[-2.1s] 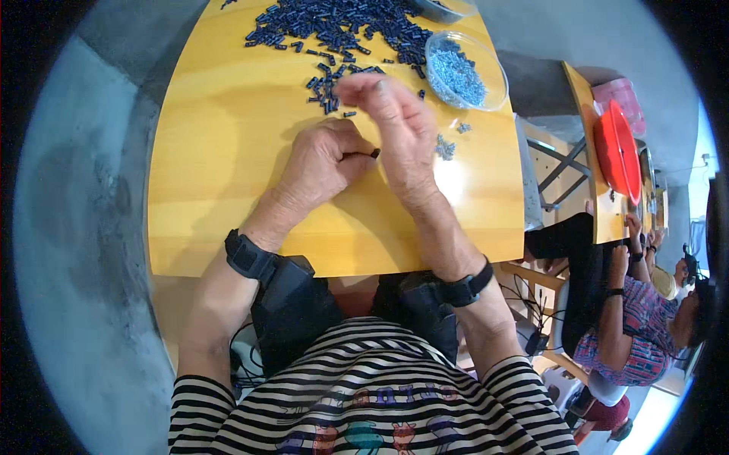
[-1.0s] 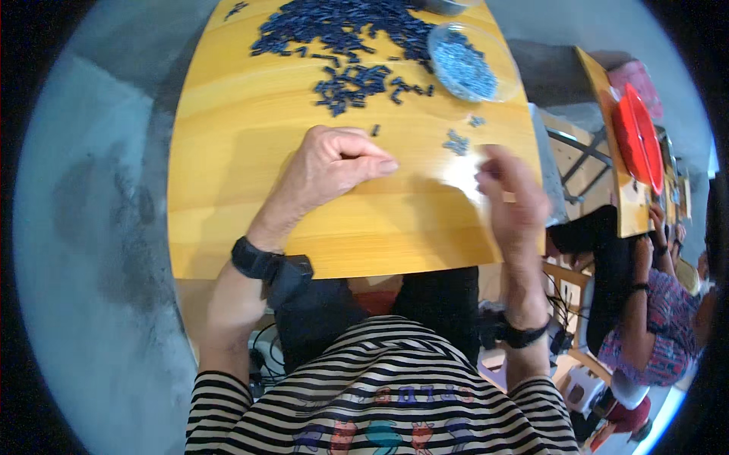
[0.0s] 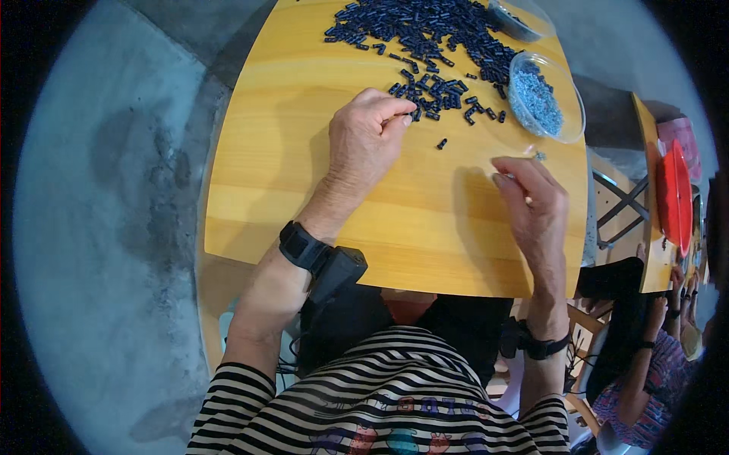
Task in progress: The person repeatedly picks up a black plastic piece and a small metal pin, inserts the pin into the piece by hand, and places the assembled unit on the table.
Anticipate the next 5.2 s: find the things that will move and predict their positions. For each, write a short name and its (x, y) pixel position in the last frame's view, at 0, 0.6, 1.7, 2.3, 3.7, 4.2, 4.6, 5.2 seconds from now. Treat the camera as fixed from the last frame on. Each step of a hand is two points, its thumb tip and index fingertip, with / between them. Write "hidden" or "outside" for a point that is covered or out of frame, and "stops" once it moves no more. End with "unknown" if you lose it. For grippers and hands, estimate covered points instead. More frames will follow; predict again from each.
black plastic housing: hidden (418, 116) (435, 136) (459, 186) (465, 176) (465, 173) (471, 174) (476, 176)
small metal spring: hidden hidden hidden hidden (529, 189) (493, 183) (487, 184) (478, 178)
left hand: (404, 117)/(408, 109) (408, 116)/(412, 109) (431, 136)/(438, 132) (451, 185)/(457, 184) (458, 176)/(461, 176) (457, 173)/(462, 170) (463, 175)/(466, 170) (469, 176)/(470, 173)
right hand: (506, 177)/(506, 163) (446, 120)/(447, 114) (488, 207)/(487, 197) (548, 173)/(551, 168) (533, 188)/(525, 181) (500, 183)/(492, 172) (489, 183)/(491, 176) (480, 183)/(486, 176)

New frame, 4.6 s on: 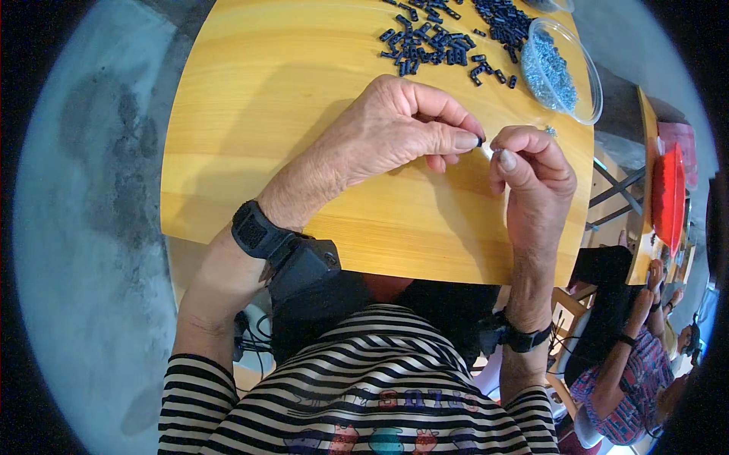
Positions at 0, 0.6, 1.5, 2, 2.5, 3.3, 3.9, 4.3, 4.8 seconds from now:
black plastic housing: (480, 141) (483, 143) (478, 125) (478, 129) (473, 135) (445, 79) (464, 109) (467, 115) (466, 114)
black plastic plunger: hidden hidden hidden hidden hidden hidden (492, 105) (480, 108) (476, 109)
small metal spring: (498, 155) (486, 146) (482, 125) hidden hidden (446, 78) (465, 107) (469, 113) hidden
left hand: (470, 141)/(472, 136) (477, 143)/(475, 139) (469, 121)/(472, 121) (469, 124)/(472, 124) (469, 126)/(471, 127) (438, 84)/(444, 83) (456, 114)/(458, 108) (461, 122)/(462, 114) (464, 124)/(462, 113)
right hand: (500, 154)/(503, 146) (486, 152)/(496, 145) (488, 141)/(494, 121) (487, 146)/(490, 130) (484, 142)/(484, 131) (455, 109)/(451, 96) (509, 101)/(495, 94) (495, 108)/(482, 100) (490, 106)/(477, 99)

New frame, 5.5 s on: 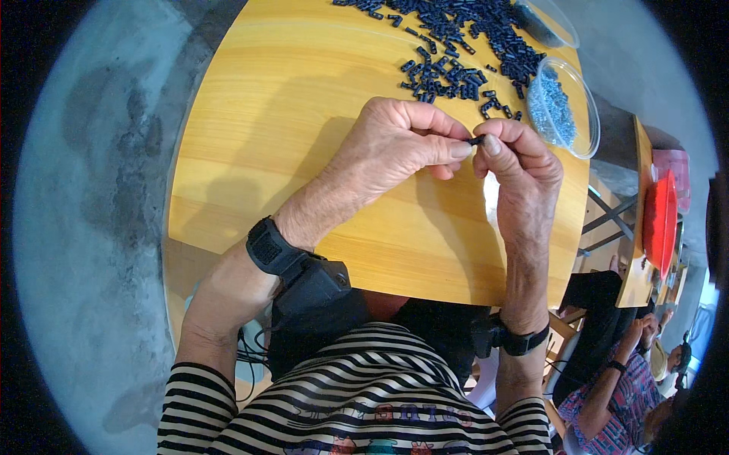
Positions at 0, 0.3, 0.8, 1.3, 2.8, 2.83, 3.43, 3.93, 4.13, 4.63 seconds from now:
black plastic housing: (472, 141) (467, 140) (458, 145) (462, 146) (467, 163) (467, 162) (466, 158) (465, 160) (469, 165) hidden
black plastic plunger: (480, 139) (472, 138) (466, 138) (470, 137) (472, 164) (471, 164) (471, 159) (472, 160) (475, 164) hidden
left hand: (465, 150)/(462, 143) (463, 148)/(461, 144) (452, 126)/(457, 136) (456, 131)/(460, 137) (460, 167)/(461, 158) (462, 167)/(463, 159) (466, 165)/(460, 155) (464, 170)/(457, 159) (465, 172)/(461, 159) (455, 169)/(451, 169)
right hand: (483, 138)/(477, 130) (478, 136)/(473, 128) (476, 132)/(467, 121) (483, 135)/(473, 125) (474, 162)/(476, 157) (476, 162)/(477, 157) (475, 156)/(476, 154) (563, 117)/(531, 103) (541, 71)/(489, 57) (499, 86)/(449, 72)

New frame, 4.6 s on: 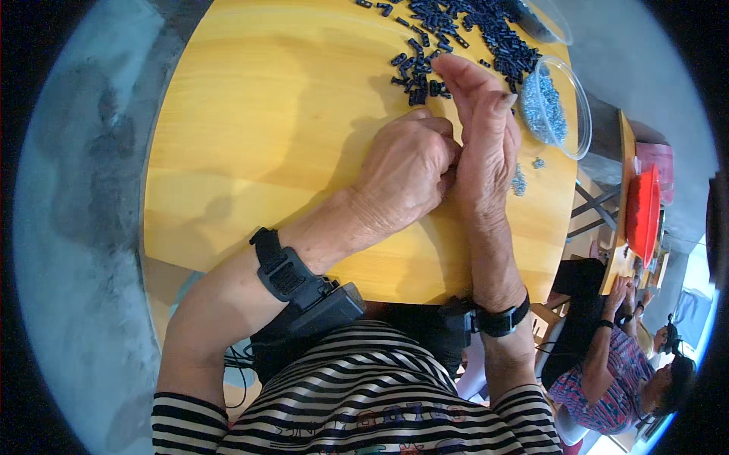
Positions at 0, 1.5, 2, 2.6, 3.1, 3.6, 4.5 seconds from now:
black plastic housing: hidden (473, 158) (463, 188) hidden hidden hidden hidden
left hand: (451, 169)/(447, 170) (467, 165)/(462, 158) (461, 185)/(460, 185) (480, 201)/(490, 183) (411, 82)/(417, 72) (412, 104)/(415, 88) (414, 118)/(410, 101)
right hand: (511, 92)/(449, 68) (530, 150)/(502, 140) (478, 177)/(464, 149) (527, 213)/(527, 170) (574, 224)/(580, 215) (573, 223)/(580, 208) (483, 220)/(489, 206)

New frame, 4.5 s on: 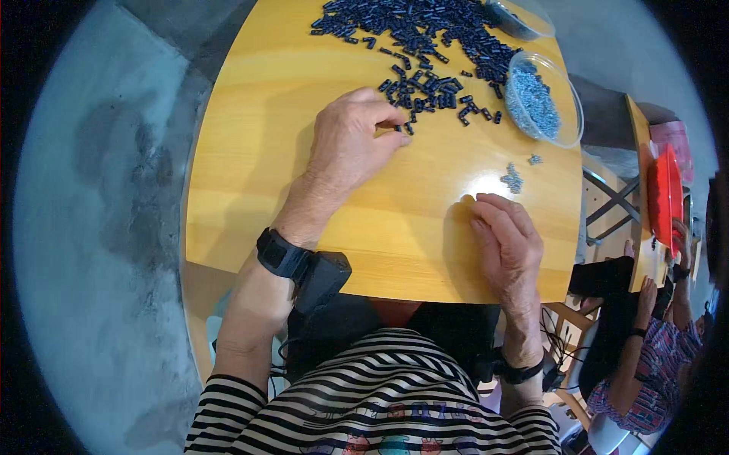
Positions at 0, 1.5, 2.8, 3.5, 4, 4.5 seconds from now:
black plastic housing: hidden (462, 163) (445, 195) (445, 195) (445, 195) (439, 200)
left hand: (404, 136)/(398, 121) (404, 137)/(402, 117) (433, 111)/(434, 97) (413, 138)/(414, 130) (431, 184)/(439, 171) (436, 185)/(438, 176)
right hand: (479, 222)/(481, 208) (468, 202)/(463, 169) (490, 252)/(486, 218) (544, 189)/(545, 175) (521, 192)/(528, 182) (520, 202)/(525, 193)

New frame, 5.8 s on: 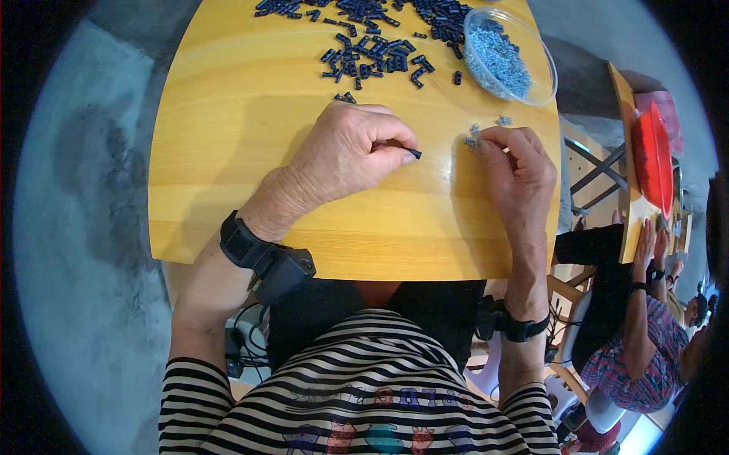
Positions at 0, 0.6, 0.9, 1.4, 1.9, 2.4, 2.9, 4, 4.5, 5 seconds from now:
black plastic housing: (413, 152) (410, 146) (412, 146) (413, 144) (411, 147) (410, 146) (410, 146) (425, 158) stops
left hand: (407, 153)/(408, 147) (399, 149)/(408, 141) (402, 149)/(411, 140) (403, 146)/(412, 137) (402, 147)/(410, 139) (402, 148)/(412, 139) (403, 150)/(412, 141) (424, 164)/(429, 151) (426, 166)/(431, 154) (429, 159)/(429, 154)
right hand: (492, 145)/(494, 137) (503, 144)/(505, 136) (496, 141)/(497, 135) (506, 160)/(507, 154) (486, 162)/(488, 155) (482, 157)/(487, 152) (478, 154)/(483, 146) (460, 162)/(446, 150) (451, 160)/(447, 148) (440, 163)/(442, 147)

